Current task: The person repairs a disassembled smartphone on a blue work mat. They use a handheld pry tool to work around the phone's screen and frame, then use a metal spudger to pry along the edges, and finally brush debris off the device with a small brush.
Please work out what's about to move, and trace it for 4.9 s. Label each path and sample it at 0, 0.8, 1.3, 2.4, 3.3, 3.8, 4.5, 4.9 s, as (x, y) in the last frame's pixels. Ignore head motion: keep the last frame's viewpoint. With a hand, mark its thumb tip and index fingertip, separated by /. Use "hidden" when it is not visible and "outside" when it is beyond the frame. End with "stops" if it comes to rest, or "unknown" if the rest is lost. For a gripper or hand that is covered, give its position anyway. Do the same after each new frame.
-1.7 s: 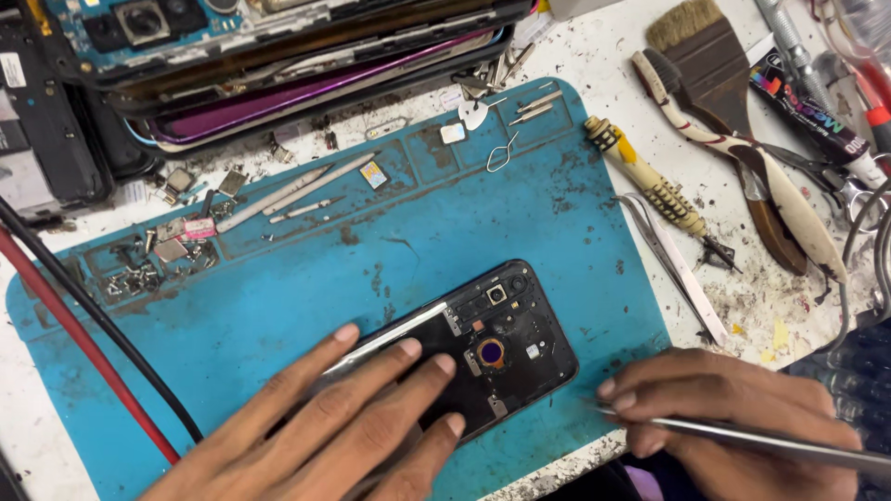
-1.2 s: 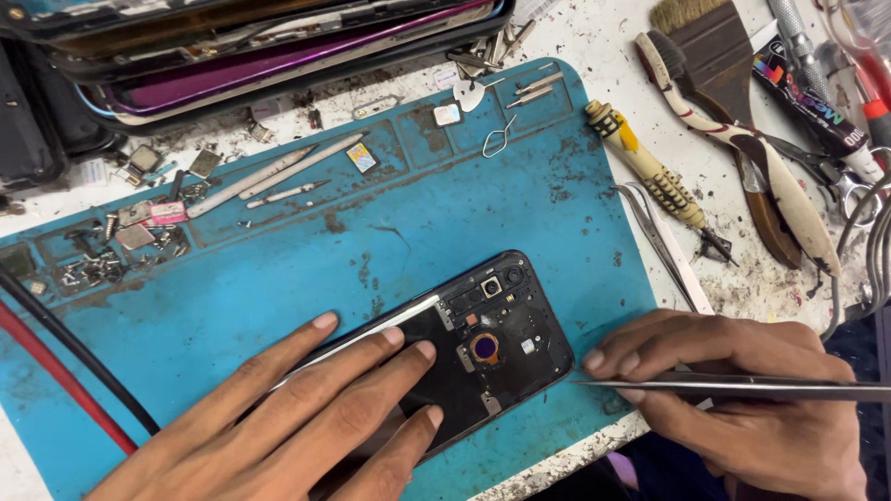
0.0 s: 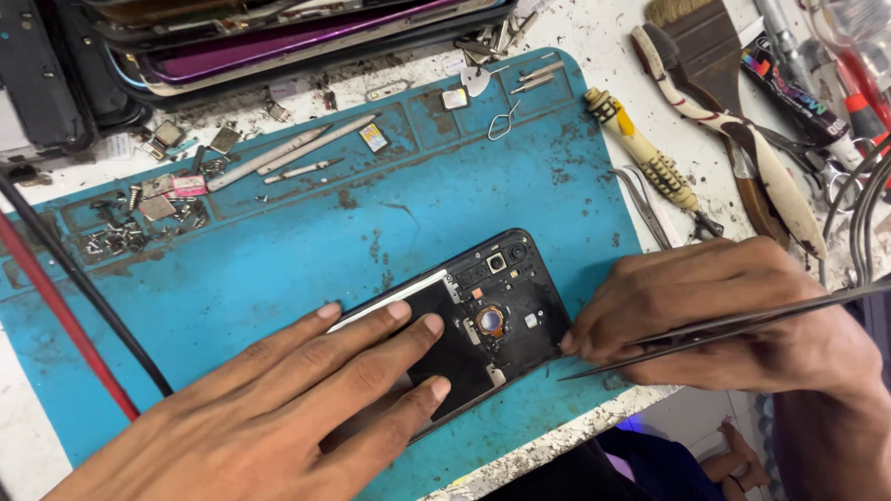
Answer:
black smartphone with back cover removed: (415, 348) (441, 336) (428, 342) (362, 385) (346, 390) (356, 384) (395, 366) (430, 338)
long straight metal tweezers: (731, 327) (668, 422) (621, 459) (545, 481) (615, 424) (660, 415) (678, 418) (737, 359)
left hand: (368, 470)/(426, 387) (371, 456)/(411, 396) (356, 492)/(395, 421) (331, 454)/(353, 439) (311, 466)/(343, 452) (315, 459)/(342, 451) (317, 436)/(391, 404) (372, 416)/(367, 381)
right hand: (632, 377)/(610, 350) (566, 463)/(512, 401) (504, 474)/(475, 429) (434, 497)/(409, 454) (522, 456)/(498, 414) (558, 442)/(532, 407) (573, 437)/(551, 402) (668, 362)/(672, 341)

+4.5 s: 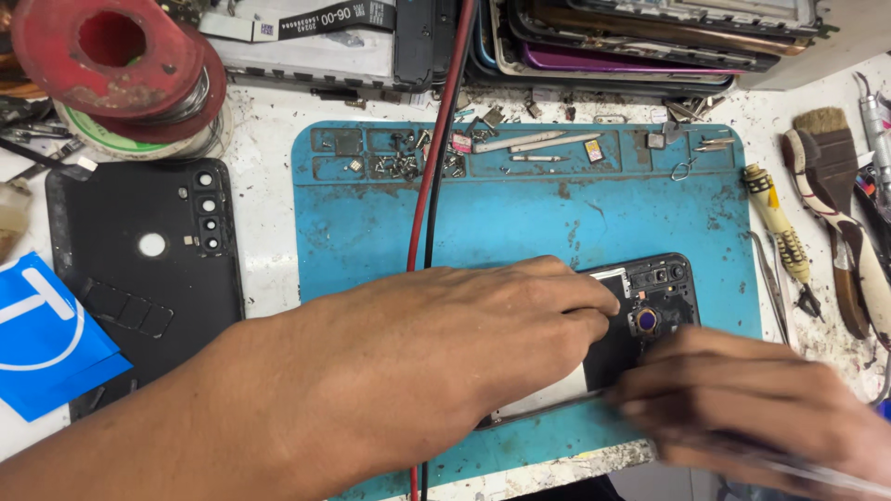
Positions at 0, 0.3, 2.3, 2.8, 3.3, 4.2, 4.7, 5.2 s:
black smartphone with back cover removed: (585, 337) (590, 328) hidden (545, 340) (515, 338) (532, 340) (555, 338) (564, 336)
long straight metal tweezers: (766, 459) (790, 438) (635, 332) (790, 236) (845, 255) (858, 227) stops
white and maroon toothbrush: (838, 223) (838, 223) (838, 223) (838, 223) (838, 223) (708, 399) (705, 383) (701, 385)
left hand: (493, 380)/(573, 367) (522, 381)/(521, 352) unknown
right hand: (665, 455)/(651, 420) (719, 425)/(732, 404) (525, 344)/(526, 323) (688, 363)/(679, 353) (822, 299)/(820, 315) (715, 413)/(709, 377) (746, 401)/(698, 339) (740, 403)/(681, 331)

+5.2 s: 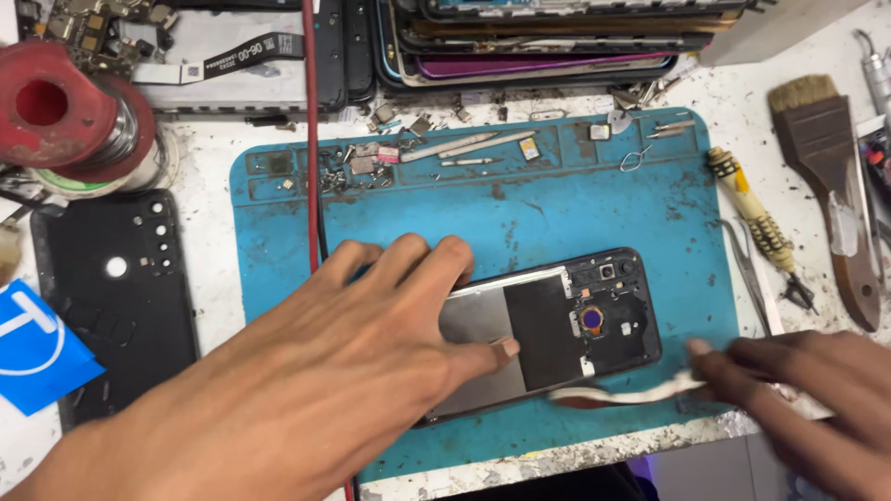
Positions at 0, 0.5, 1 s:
white and maroon toothbrush: (682, 384) (564, 389) (526, 396)
left hand: (397, 413)/(478, 353) (397, 385)/(492, 342) (385, 377)/(492, 340)
right hand: (742, 403)/(670, 326) (651, 446)/(601, 347) (628, 460)/(583, 378)

